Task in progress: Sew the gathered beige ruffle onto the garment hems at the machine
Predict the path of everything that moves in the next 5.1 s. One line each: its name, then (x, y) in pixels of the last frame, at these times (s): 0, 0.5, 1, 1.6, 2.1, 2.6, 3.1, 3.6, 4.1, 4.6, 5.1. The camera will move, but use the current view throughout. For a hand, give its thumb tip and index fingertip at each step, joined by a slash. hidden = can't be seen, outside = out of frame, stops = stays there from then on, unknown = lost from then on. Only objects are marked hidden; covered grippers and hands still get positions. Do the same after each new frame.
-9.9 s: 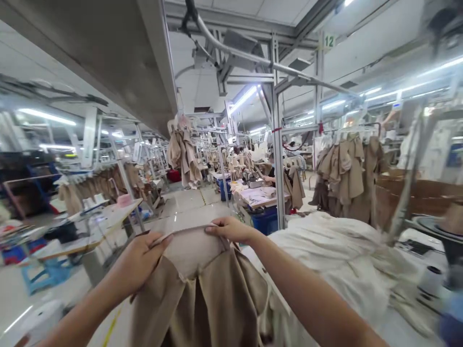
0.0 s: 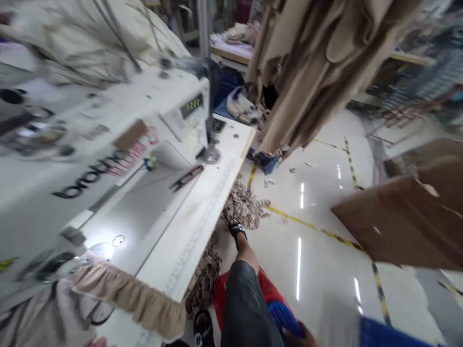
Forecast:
beige garment with gathered ruffle: (87, 304) (87, 304) (87, 304) (87, 304) outside outside outside outside outside outside outside

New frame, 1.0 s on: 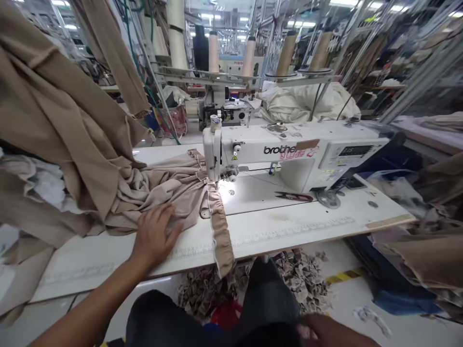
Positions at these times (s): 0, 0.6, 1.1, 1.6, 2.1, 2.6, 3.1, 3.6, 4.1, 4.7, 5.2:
beige garment with gathered ruffle: (174, 188) (174, 188) (185, 194) (187, 183) (179, 186) (182, 185) (182, 185) (185, 184) (183, 183) (185, 182) (181, 185)
left hand: (178, 221)/(175, 210) (176, 215)/(169, 206) (234, 269)/(238, 278) (208, 224)/(214, 220) (224, 216)/(222, 203) (226, 215)/(219, 197) (226, 209)/(219, 194) (218, 211)/(222, 215) (217, 214)/(222, 214) (221, 212)/(224, 218) (224, 209)/(220, 197)
right hand: (289, 329)/(283, 319) (242, 247)/(236, 243) (244, 243)/(238, 239) (232, 193)/(228, 195) (229, 202)/(221, 199) (224, 209)/(217, 205) (224, 207)/(217, 201) (232, 197)/(227, 195) (231, 197)/(226, 197) (226, 207)/(218, 202) (225, 205)/(217, 199)

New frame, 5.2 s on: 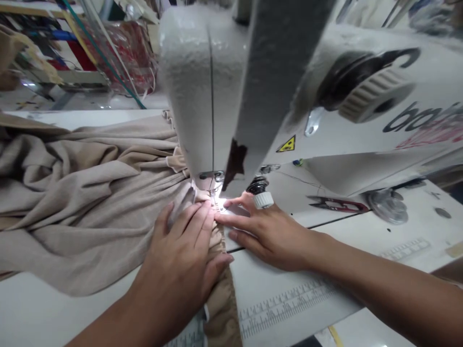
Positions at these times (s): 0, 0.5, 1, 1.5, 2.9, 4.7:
beige garment with gathered ruffle: (127, 202) (125, 193) (110, 192) outside hidden hidden
red and black thread snips: (339, 204) (339, 204) (339, 204) outside hidden outside
left hand: (230, 248)/(218, 213) (224, 226)/(210, 195) (223, 242)/(216, 228) unknown
right hand: (230, 232)/(212, 216) (238, 224)/(226, 208) (352, 213)/(337, 200) outside unknown

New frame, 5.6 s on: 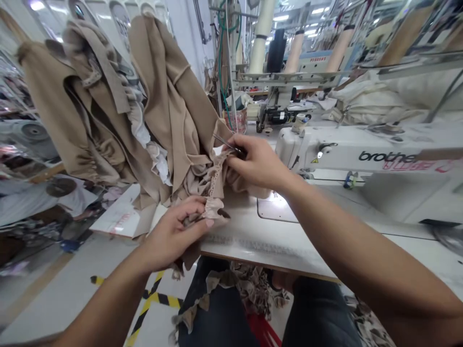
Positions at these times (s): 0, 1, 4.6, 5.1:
beige garment with gathered ruffle: (210, 188) (221, 205) hidden hidden
red and black thread snips: (234, 149) (246, 241) hidden (379, 222)
plain beige garment panel: hidden hidden (149, 175) (178, 208)
right hand: (231, 161)/(225, 159) (250, 238)/(261, 258) unknown

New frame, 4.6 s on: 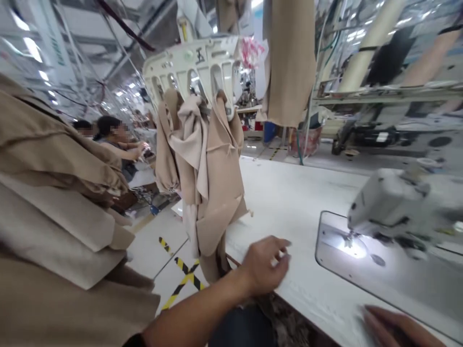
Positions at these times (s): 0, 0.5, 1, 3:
plain beige garment panel: (221, 183) (237, 219) (262, 274) (272, 231)

